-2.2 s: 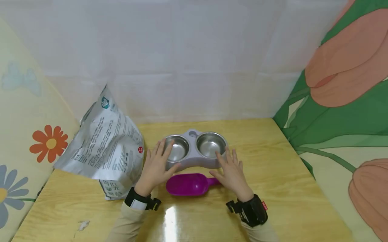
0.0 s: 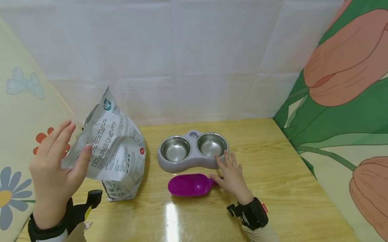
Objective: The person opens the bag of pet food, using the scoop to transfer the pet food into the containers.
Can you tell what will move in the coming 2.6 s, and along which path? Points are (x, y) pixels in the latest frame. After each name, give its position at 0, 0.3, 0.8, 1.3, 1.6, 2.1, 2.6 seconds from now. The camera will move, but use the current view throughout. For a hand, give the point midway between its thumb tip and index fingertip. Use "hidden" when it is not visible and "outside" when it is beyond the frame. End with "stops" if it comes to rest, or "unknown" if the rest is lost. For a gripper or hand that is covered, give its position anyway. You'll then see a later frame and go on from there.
left hand: (88, 135) (65, 136) (70, 138) (94, 142) stops

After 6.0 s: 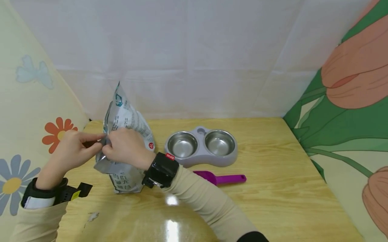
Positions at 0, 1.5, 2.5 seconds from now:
left hand: (111, 140) (117, 128) (115, 127)
right hand: (120, 147) (125, 140) (129, 138)

